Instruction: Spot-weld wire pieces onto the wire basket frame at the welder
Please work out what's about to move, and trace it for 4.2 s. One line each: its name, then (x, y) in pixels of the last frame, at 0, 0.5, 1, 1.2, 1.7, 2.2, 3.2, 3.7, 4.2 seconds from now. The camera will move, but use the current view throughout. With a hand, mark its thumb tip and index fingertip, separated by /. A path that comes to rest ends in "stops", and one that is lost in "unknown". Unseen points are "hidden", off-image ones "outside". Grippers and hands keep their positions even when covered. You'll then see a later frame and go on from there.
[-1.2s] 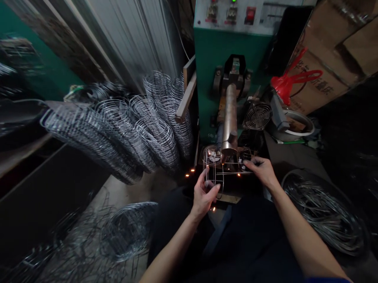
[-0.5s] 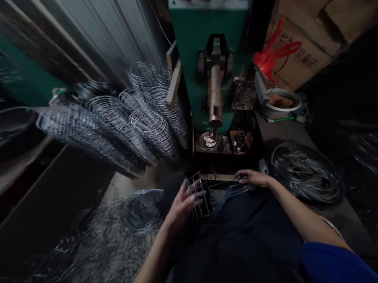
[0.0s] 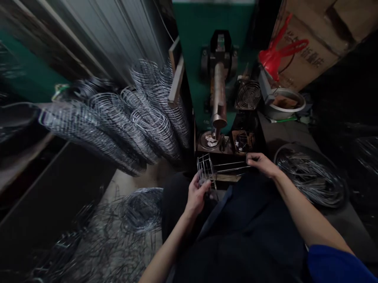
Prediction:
wire basket frame: (219, 173) (219, 151) (220, 149) (220, 148) (222, 148) (218, 145) (219, 143) (236, 202) (231, 202)
left hand: (210, 181)/(203, 170) (214, 160)/(202, 148) (216, 156)/(203, 144) (217, 155)/(205, 144) (217, 159)/(204, 145) (215, 155)/(202, 143) (215, 149)/(204, 138) (208, 220)/(209, 212) (217, 172)/(220, 167)
right hand: (246, 162)/(251, 166) (239, 141)/(248, 146) (240, 138)/(248, 143) (241, 137)/(249, 143) (246, 139)/(249, 142) (236, 140)/(243, 145) (236, 136)/(242, 140) (244, 168)/(239, 166) (238, 171)/(234, 166)

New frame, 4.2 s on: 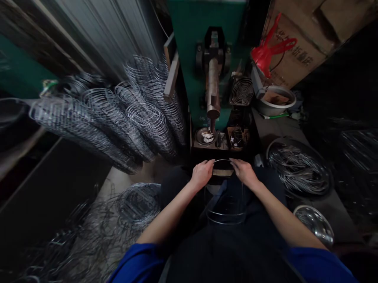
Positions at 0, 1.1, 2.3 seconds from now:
wire basket frame: (226, 193) (219, 175) (218, 183)
left hand: (212, 166)/(215, 161) (203, 139)/(204, 142) (197, 155)/(200, 152)
right hand: (233, 164)/(228, 160) (220, 137)/(217, 139) (231, 145)/(228, 148)

